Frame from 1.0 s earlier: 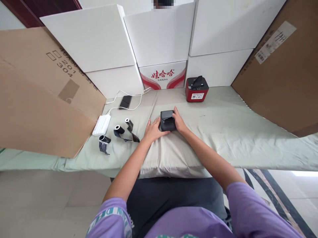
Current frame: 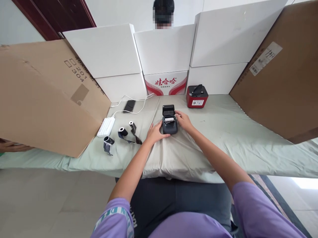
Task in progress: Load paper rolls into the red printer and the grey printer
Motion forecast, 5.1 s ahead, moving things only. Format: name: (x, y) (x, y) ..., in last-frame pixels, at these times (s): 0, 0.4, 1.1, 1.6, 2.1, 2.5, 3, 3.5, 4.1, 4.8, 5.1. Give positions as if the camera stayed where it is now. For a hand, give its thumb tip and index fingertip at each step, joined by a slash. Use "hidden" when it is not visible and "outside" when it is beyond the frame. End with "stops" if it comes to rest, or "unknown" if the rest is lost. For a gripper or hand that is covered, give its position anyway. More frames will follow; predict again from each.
white paper roll with grey tail: (169, 120) (168, 121) (159, 103) (115, 142) stops
black paper roll with white core: (123, 132) (123, 132) (123, 132) (123, 132) (122, 132) (151, 111) (169, 118) (168, 118) hidden hidden hidden
right hand: (175, 114)/(172, 111) (170, 122)/(169, 119) (158, 102)/(159, 99) (111, 141)/(108, 138) (125, 132)/(118, 130) (150, 107)/(147, 96) (169, 119)/(167, 117) (170, 116)/(167, 114) (173, 112)/(171, 110) (170, 119)/(170, 111) (176, 114)/(175, 111)

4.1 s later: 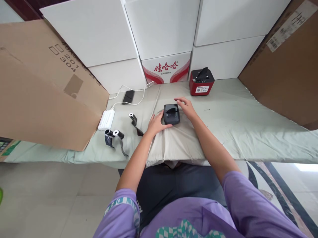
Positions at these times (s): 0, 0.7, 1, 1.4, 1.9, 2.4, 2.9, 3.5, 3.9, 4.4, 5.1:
grey portable printer: (171, 114) (172, 115) (173, 115) (212, 116) stops
red printer: (201, 83) (201, 83) (201, 83) (201, 83) (201, 83) (190, 87) (165, 113) stops
paper roll with long black tail: hidden hidden hidden hidden hidden hidden hidden (163, 107) (163, 107) (166, 108) (141, 115)
left hand: (171, 125)/(165, 109) (170, 125)/(167, 110) (173, 127)/(168, 107) (210, 129)/(204, 108) (194, 80)/(192, 83) (181, 89)/(182, 94) (155, 116)/(156, 121) (155, 115)/(154, 110) (153, 109)/(157, 105) (161, 112)/(164, 112) unknown
right hand: (175, 101)/(173, 99) (173, 109)/(172, 100) (179, 102)/(177, 100) (220, 102)/(215, 101) (206, 82)/(207, 80) (194, 95)/(196, 75) (168, 123)/(173, 105) (179, 96)/(176, 98) (178, 99)/(176, 101) stops

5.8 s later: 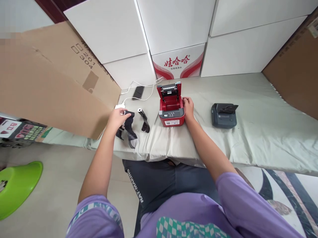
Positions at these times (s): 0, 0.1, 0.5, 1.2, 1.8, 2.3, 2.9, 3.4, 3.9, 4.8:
red printer: (171, 110) (172, 110) (172, 110) (173, 110) (171, 110) (171, 111) (172, 110) (171, 110) (184, 100) (213, 78)
black paper roll with white core: (142, 114) (142, 114) (142, 114) (165, 97) (171, 103) (171, 106) hidden hidden hidden hidden
paper roll with long black tail: (129, 115) (130, 116) (133, 122) (134, 120) stops
left hand: (131, 115)/(129, 111) (132, 115)/(129, 112) (141, 116)/(136, 109) (166, 104)/(167, 95) (173, 105)/(176, 103) (178, 102)/(175, 108) (159, 97)/(159, 90) (162, 107)/(162, 99) (174, 102)/(177, 94) (204, 77)/(199, 77)
right hand: (184, 99)/(183, 99) (184, 99)/(183, 99) (184, 99)/(183, 99) (184, 99)/(183, 99) (184, 99)/(183, 99) (184, 96)/(182, 97) (182, 95)/(180, 98) (179, 101)/(182, 92) (185, 115)/(188, 96) (219, 83)/(222, 74)

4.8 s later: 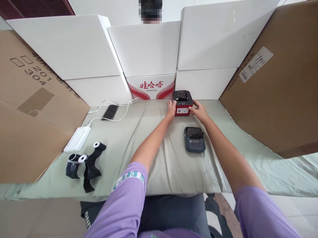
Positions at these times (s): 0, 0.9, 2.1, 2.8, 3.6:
grey portable printer: (194, 139) (147, 140) (147, 140) (146, 140) (148, 137)
left hand: (175, 102)/(171, 101) (146, 151)/(143, 136) (149, 152)/(142, 136) (149, 152)/(141, 132) (148, 150)/(141, 132)
right hand: (188, 108)/(190, 100) (153, 127)/(151, 125) unknown

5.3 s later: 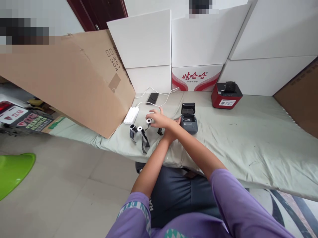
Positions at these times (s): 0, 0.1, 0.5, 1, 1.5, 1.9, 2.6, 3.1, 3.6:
paper roll with long black tail: (150, 122) (155, 120) (196, 109) (199, 111) (195, 112) (194, 113) (188, 116) (187, 118) (189, 119)
right hand: (152, 124)/(147, 122) (158, 124)/(153, 119) (193, 112)/(196, 108) (195, 111)/(196, 110) (191, 113)/(193, 114) (192, 114)/(192, 110) (189, 119)/(186, 116) (193, 120)/(188, 121) (195, 111)/(192, 106)

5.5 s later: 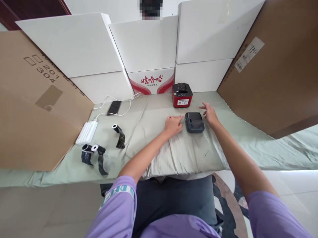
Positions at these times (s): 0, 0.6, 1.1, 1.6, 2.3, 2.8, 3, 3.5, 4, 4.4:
red printer: (182, 96) (179, 96) (149, 125) stops
black paper roll with white core: (117, 129) (117, 129) (117, 129) (117, 129) (117, 129) (117, 129) (117, 129) (117, 129) (117, 129) (122, 117)
black paper roll with white core: hidden hidden hidden hidden (147, 117) (147, 119) (140, 120) (101, 136) (107, 139) (109, 141)
left hand: (180, 123)/(183, 114) (171, 96)/(173, 95) (139, 126)/(144, 123) (139, 128)/(138, 125) (138, 122)/(140, 119) (151, 115)/(149, 114) (142, 124)/(144, 117) (107, 139)/(106, 132) (114, 131)/(111, 125) (126, 119)/(127, 109)
right hand: (206, 103)/(200, 103) (183, 103)/(182, 96) (156, 133)/(158, 121) (162, 117)/(159, 118) (162, 112)/(158, 112) (162, 112)/(158, 112) (162, 112)/(158, 113) stops

